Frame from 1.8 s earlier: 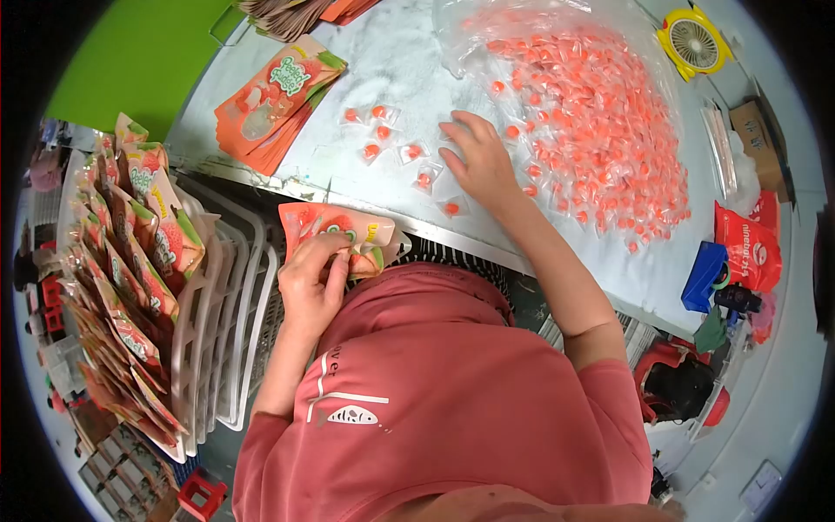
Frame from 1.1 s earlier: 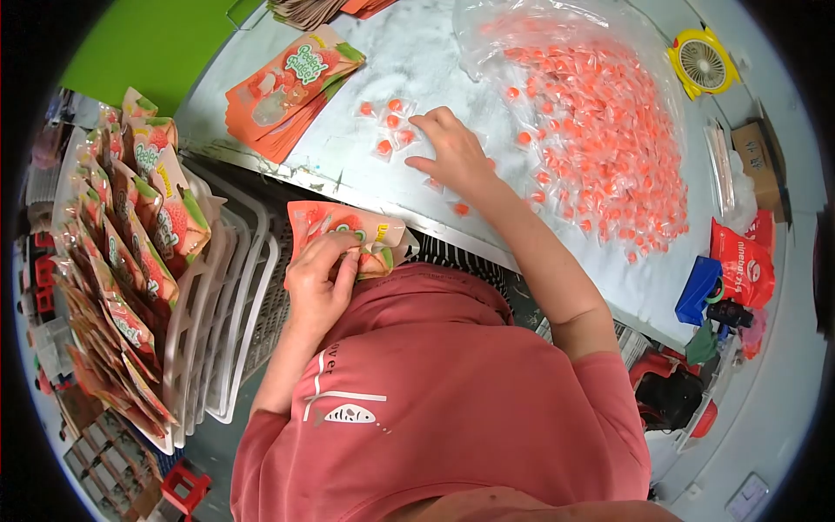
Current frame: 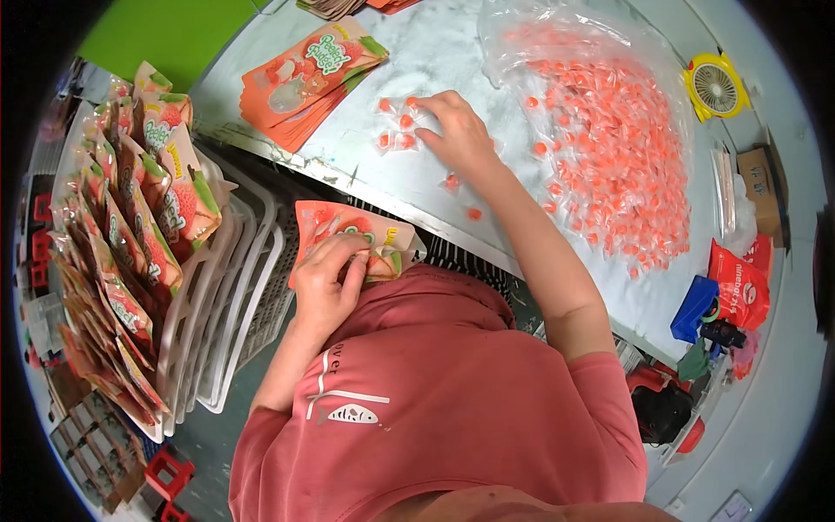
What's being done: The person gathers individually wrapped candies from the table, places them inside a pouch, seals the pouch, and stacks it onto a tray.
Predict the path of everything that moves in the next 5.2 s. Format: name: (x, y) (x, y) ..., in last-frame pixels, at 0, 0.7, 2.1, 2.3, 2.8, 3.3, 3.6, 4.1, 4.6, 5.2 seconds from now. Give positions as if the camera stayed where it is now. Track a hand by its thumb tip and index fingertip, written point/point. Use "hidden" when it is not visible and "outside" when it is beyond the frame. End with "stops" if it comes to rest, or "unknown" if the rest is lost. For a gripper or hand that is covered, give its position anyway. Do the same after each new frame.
orange Peeled Fudge pouch: (354, 235) (361, 240) (369, 242) (374, 241) (378, 237) (392, 239) (393, 243) (390, 247) stops
bunch of wrapped orange candies: (401, 123) (388, 112) stops
bunch of wrapped orange candies: hidden hidden hidden hidden hidden (527, 199) (521, 202) (518, 197) (519, 195) (479, 171)
left hand: (362, 252)/(364, 245) (366, 258)/(371, 249) (367, 260)/(372, 251) (370, 259)/(375, 250) (375, 257)/(381, 249) (385, 259)/(392, 250) (387, 259)/(392, 250) (384, 265)/(392, 256) stops
right hand: (422, 131)/(417, 104) (382, 132)/(391, 117) (443, 195)/(469, 145) (396, 176)/(418, 123) (526, 140)/(524, 122) (538, 190)/(539, 165) (555, 214)/(559, 191) (533, 201)/(537, 183) (534, 207)/(546, 181) (471, 185)/(482, 151)

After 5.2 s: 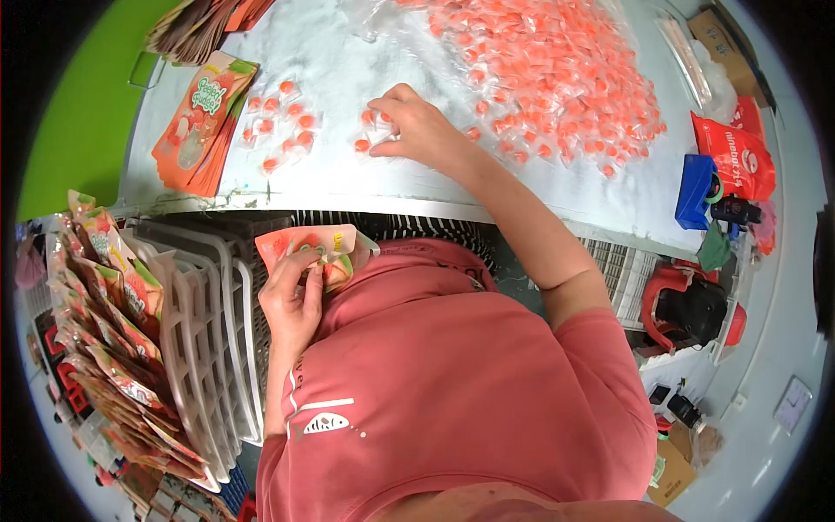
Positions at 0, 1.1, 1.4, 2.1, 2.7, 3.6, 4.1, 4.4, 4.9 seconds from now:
orange Peeled Fudge pouch: (311, 251) (318, 250) (311, 250) (253, 201) (240, 166) (250, 138) (256, 122) (250, 125) (238, 139)
bunch of wrapped orange candies: (380, 130) (376, 131) (376, 131) (345, 118) (335, 102) (299, 92) (292, 88) (278, 83) hidden
left hand: (314, 265)/(316, 257) (318, 266)/(321, 255) (315, 265)/(317, 256) (247, 218)/(242, 205) (239, 179)/(233, 165) (259, 145)/(253, 130) (256, 136)/(250, 121) (257, 138)/(250, 122) (239, 154)/(230, 137)
right hand: (375, 149)/(373, 110) (443, 167)/(441, 136) (388, 192)/(405, 124) (348, 141)/(342, 126) (325, 92)/(326, 103) (254, 32)/(261, 56) (280, 39)/(285, 59) (264, 41)/(250, 51) (218, 69)/(194, 51)

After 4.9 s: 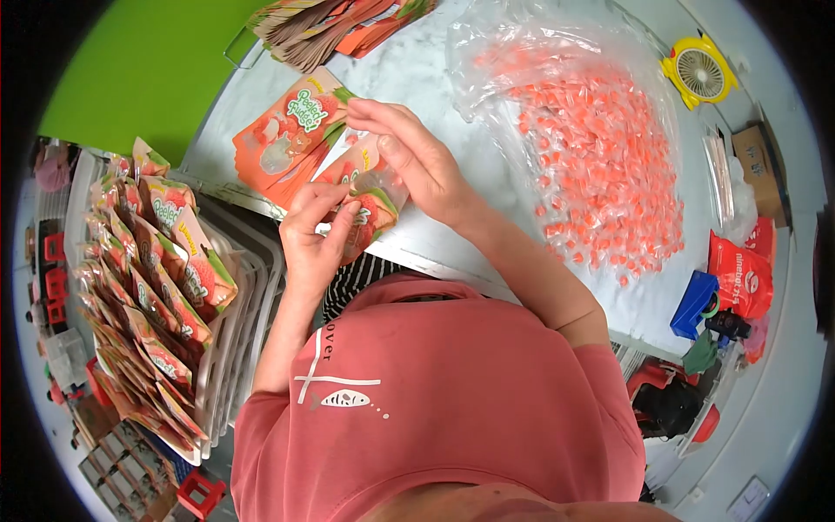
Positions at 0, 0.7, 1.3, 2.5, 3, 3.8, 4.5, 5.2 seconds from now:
orange Peeled Fudge pouch: (357, 192) (308, 178) (284, 193) (301, 197) (355, 189) (370, 180) (366, 175) (298, 189)
bunch of wrapped orange candies: (376, 163) (376, 163) (371, 152) (392, 163) (383, 116) (407, 128) (378, 154) (306, 177)
left hand: (355, 205)/(350, 187) (282, 196)/(274, 190) (270, 216)/(262, 206) (294, 217)/(285, 202) (349, 189)/(343, 171) (358, 175)/(351, 164) (351, 185)/(347, 173) (277, 213)/(267, 199)
right hand: (380, 142)/(354, 104) (405, 186)/(406, 139) (355, 182)/(344, 145) (385, 162)/(390, 159) (394, 76)/(386, 81) (391, 123)/(385, 106) (408, 118)/(395, 73) (356, 173)/(357, 164)

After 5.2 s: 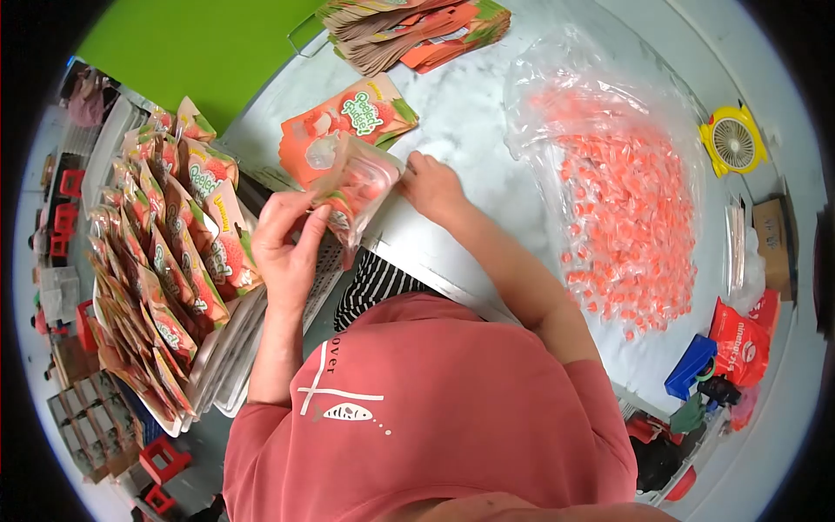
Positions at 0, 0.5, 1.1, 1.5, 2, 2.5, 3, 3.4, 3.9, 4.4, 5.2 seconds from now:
orange Peeled Fudge pouch: (354, 192) (399, 205) (408, 204) (417, 240) (427, 260) (425, 269) (424, 310) (411, 282) (428, 280) (434, 281) (455, 286)
left hand: (326, 211)/(320, 195) (384, 209)/(382, 194) (390, 210)/(384, 193) (386, 210)/(374, 170) (421, 239)/(429, 225) (424, 260)/(433, 255) (425, 291)/(435, 277) (399, 269)/(407, 261) (392, 247)/(404, 245) (419, 256)/(423, 249) (419, 251)/(433, 254)
right hand: (400, 186)/(403, 178) (454, 112)/(432, 126) (463, 166)/(459, 149) (436, 255)/(428, 237) (430, 294)/(442, 268) (432, 311)/(433, 285) (427, 331)/(425, 315) (445, 291)/(447, 288) (468, 279)/(467, 247) (450, 283)/(467, 265) (496, 295)/(484, 282)

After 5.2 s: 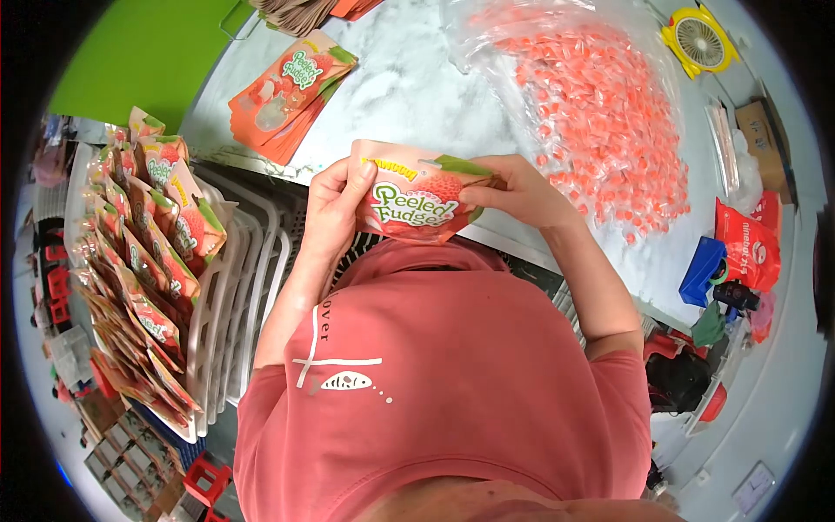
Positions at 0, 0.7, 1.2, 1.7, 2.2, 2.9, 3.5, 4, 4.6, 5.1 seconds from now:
orange Peeled Fudge pouch: (414, 194) (430, 164) (434, 152) (333, 154) (58, 404) (111, 367) (110, 348) (116, 360) hidden hidden
left hand: (366, 164)/(383, 167) (379, 188)/(382, 153) (356, 174)/(353, 152) (314, 190)/(314, 144) (60, 409)/(54, 403) (93, 352)/(93, 343) (99, 344)/(101, 336) (91, 357)/(85, 354) (310, 313)/(317, 280) (335, 87)/(321, 57)
right hand: (460, 195)/(447, 186) (485, 127)/(460, 131) (496, 127)/(476, 134) (411, 186)/(371, 162) (347, 174)/(339, 172) (355, 191)/(351, 192) (365, 184)/(358, 186) (382, 167)/(380, 178) (397, 176)/(392, 182) (451, 190)/(438, 190)

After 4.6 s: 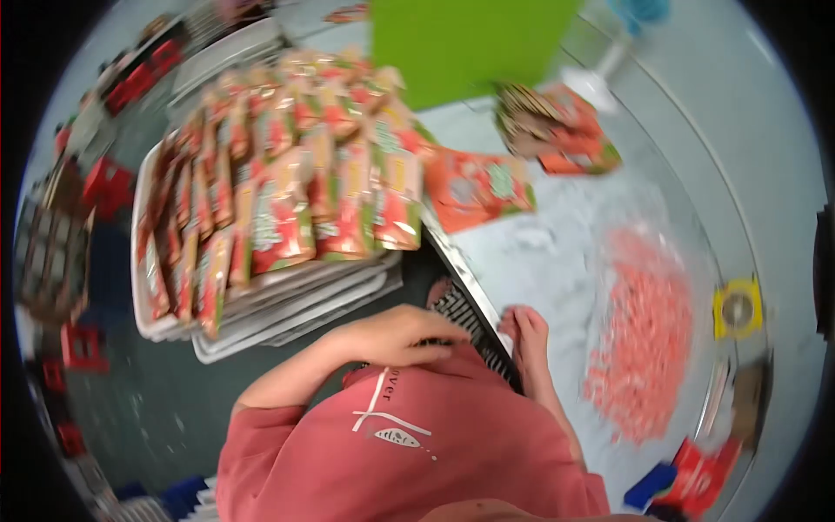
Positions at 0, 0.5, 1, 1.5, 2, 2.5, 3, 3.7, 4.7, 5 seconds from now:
orange Peeled Fudge pouch: (480, 183) (483, 181) (513, 227) (517, 311) (517, 315) (521, 316) (515, 314) (520, 315) (513, 345) (497, 351)
left hand: (444, 356)/(466, 339) (516, 216)/(525, 189) (519, 248)/(530, 244) (519, 337)/(528, 333) (508, 222)/(517, 201) (550, 339)/(537, 334) (538, 343)/(525, 345) (539, 370)/(532, 365) (535, 383)/(559, 365) (512, 396)/(546, 366)
right hand: (517, 309)/(508, 310) (541, 342)/(532, 336) (548, 336)/(532, 331) (552, 344)/(542, 343) (550, 351)/(541, 351) (542, 352)/(540, 355) (551, 346)/(555, 354) (549, 358)/(548, 345) (520, 369)/(524, 348) (533, 359)/(523, 344)

